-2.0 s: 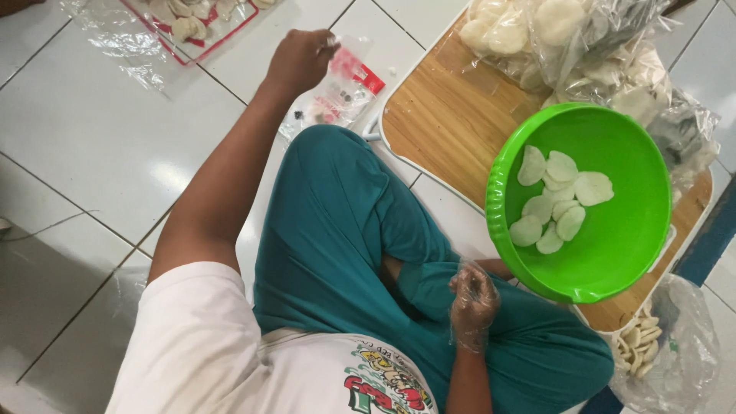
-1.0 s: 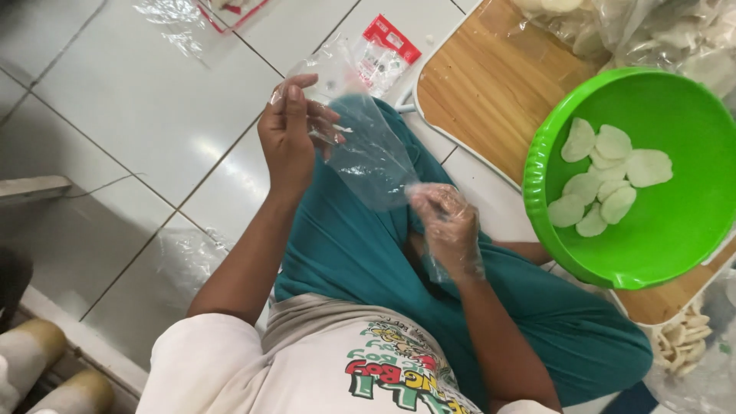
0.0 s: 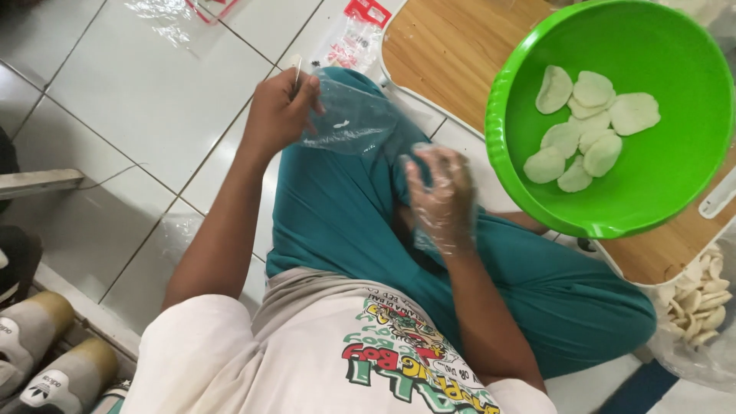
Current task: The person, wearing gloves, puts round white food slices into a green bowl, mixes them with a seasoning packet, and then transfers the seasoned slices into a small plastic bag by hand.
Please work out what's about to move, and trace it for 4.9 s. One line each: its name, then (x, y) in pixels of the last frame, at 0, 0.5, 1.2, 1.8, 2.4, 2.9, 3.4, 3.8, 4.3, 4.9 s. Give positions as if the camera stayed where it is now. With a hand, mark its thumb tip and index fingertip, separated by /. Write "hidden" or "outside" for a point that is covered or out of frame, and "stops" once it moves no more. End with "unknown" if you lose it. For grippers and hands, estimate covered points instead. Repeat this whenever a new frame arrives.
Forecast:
small clear plastic bag: (354, 120) (286, 118) (179, 119) (178, 118) (209, 128) (192, 114) (181, 65) (192, 90) (236, 93) (293, 144)
left hand: (315, 76)/(311, 101) (244, 104)/(250, 120) (147, 102)/(158, 122) (141, 101)/(150, 113) (206, 117)/(186, 90) (167, 103)/(152, 74) (144, 99)/(171, 76) (167, 94)/(197, 83) (188, 118)/(228, 127) (164, 82)/(180, 99)
right hand: (410, 160)/(416, 151) (280, 142)/(291, 115) (211, 133)/(207, 110) (204, 132)/(202, 114) (228, 122)/(238, 133) (252, 113)/(219, 119) (220, 143)/(211, 99) (279, 87)/(271, 105) (314, 115)/(282, 82) (387, 149)/(386, 154)

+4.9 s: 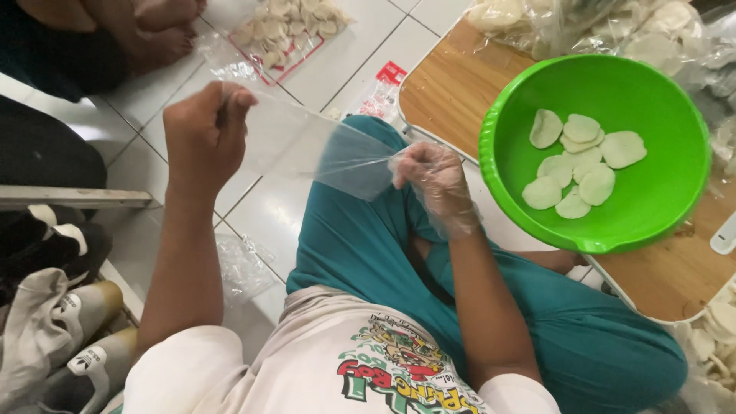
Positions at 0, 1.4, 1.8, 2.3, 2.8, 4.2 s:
small clear plastic bag: (322, 147) (336, 142) (318, 135) (339, 166) (338, 153) (342, 177)
left hand: (242, 92)/(248, 109) (236, 69)/(259, 90) (262, 82)/(280, 98) (316, 113)/(304, 126) (279, 106)/(293, 116) (296, 141)/(302, 153)
right hand: (396, 160)/(396, 165) (410, 161)/(416, 169) (393, 174)/(390, 150) (369, 207)/(377, 206) (402, 177)/(396, 129) (369, 176)/(373, 162)

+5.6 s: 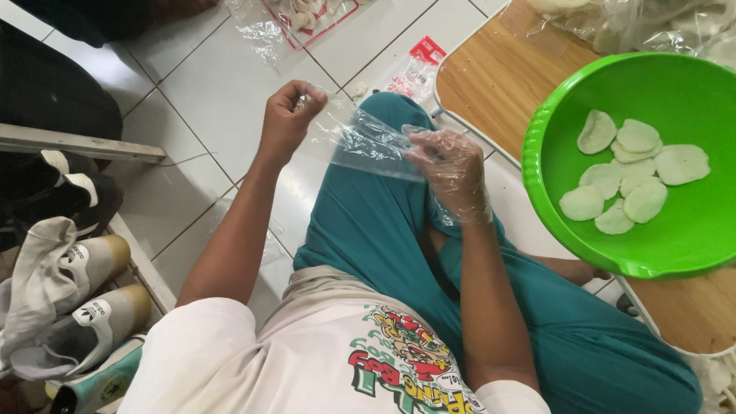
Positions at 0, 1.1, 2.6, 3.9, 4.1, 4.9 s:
small clear plastic bag: (366, 140) (374, 124) (382, 114) (363, 123) (372, 130) (380, 132)
left hand: (321, 93)/(317, 98) (354, 95)/(333, 70) (368, 156)/(372, 149) (365, 145)/(372, 146) (361, 139)/(367, 148) (372, 150)/(380, 153)
right hand: (394, 150)/(404, 133) (406, 138)/(413, 135) (399, 141)/(410, 138) (392, 154)/(398, 151) (400, 154)/(404, 150) (393, 168)/(397, 171)

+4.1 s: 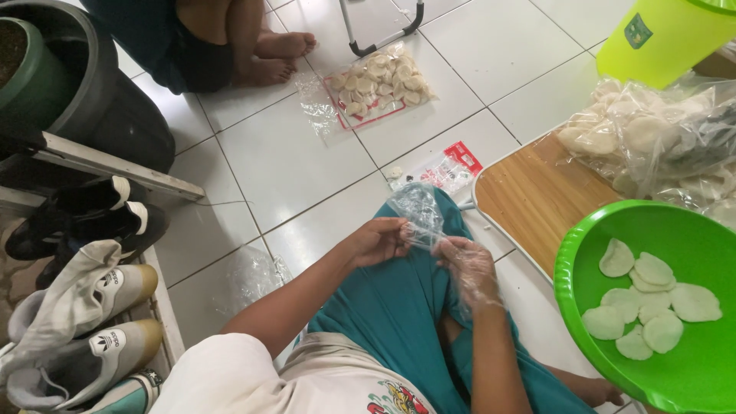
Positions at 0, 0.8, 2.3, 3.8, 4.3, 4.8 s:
small clear plastic bag: (417, 216) (424, 219) (433, 235) (442, 238) stops
left hand: (406, 222)/(410, 231) (415, 233)/(421, 237) (418, 226)/(421, 230) (434, 242)/(430, 235) (431, 229)/(435, 232) (429, 235)/(427, 230)
right hand: (440, 242)/(443, 238) (432, 253)/(434, 256) (451, 238)/(455, 236) (447, 254)/(456, 227) (450, 235)/(455, 231) (441, 246)/(456, 244)

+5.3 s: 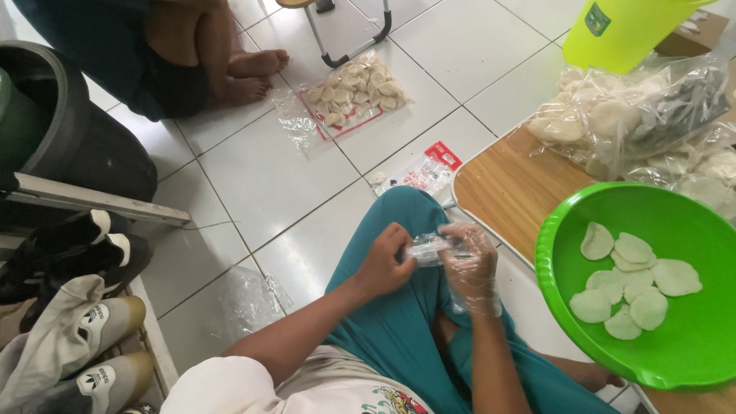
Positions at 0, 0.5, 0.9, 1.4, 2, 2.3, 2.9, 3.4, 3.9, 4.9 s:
small clear plastic bag: (427, 250) (419, 252) (422, 247) (422, 248) (422, 248) (422, 247) (422, 247) (422, 249) (428, 250) (450, 270)
left hand: (413, 257)/(408, 252) (409, 251)/(400, 251) (409, 243)/(401, 248) (410, 243)/(402, 248) (410, 243)/(402, 249) (410, 242)/(401, 250) (410, 243)/(401, 250) (409, 245)/(400, 250) (415, 257)/(403, 254) (440, 259)/(428, 260)
right hand: (435, 241)/(442, 232) (474, 250)/(484, 235) (487, 273)/(504, 252) (499, 287)/(517, 278) (507, 292)/(522, 279) (501, 289)/(517, 275) (529, 282)/(530, 266) (474, 260)/(488, 245) (434, 253)/(439, 240) (467, 276)/(466, 266)

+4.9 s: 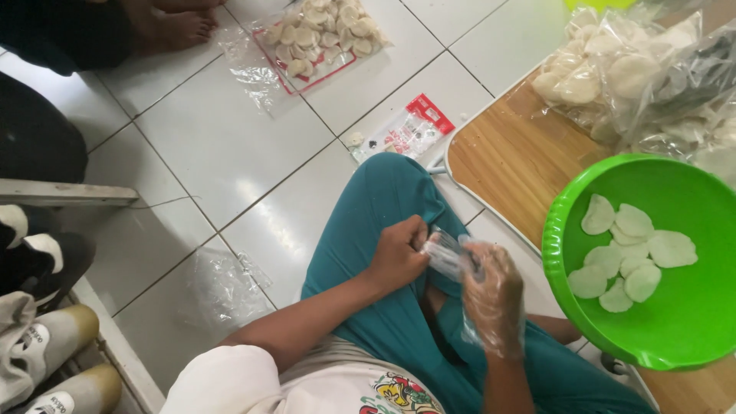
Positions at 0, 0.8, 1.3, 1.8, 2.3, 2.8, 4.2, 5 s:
small clear plastic bag: (447, 255) (474, 304) (486, 304) (488, 278) (486, 282) (491, 281) (489, 293) (475, 288)
left hand: (436, 244)/(423, 245) (478, 285)/(482, 290) (489, 293)/(486, 288) (489, 280)/(486, 268) (482, 259)/(486, 265) (495, 249)/(492, 266) (491, 295)/(488, 290) (473, 301)/(483, 287)
right hand: (465, 262)/(465, 252) (496, 300)/(509, 289) (487, 289)/(505, 278) (489, 289)/(490, 278) (473, 279)/(494, 260) (476, 293)/(484, 296) (488, 286)/(494, 277) (475, 304)/(482, 286)

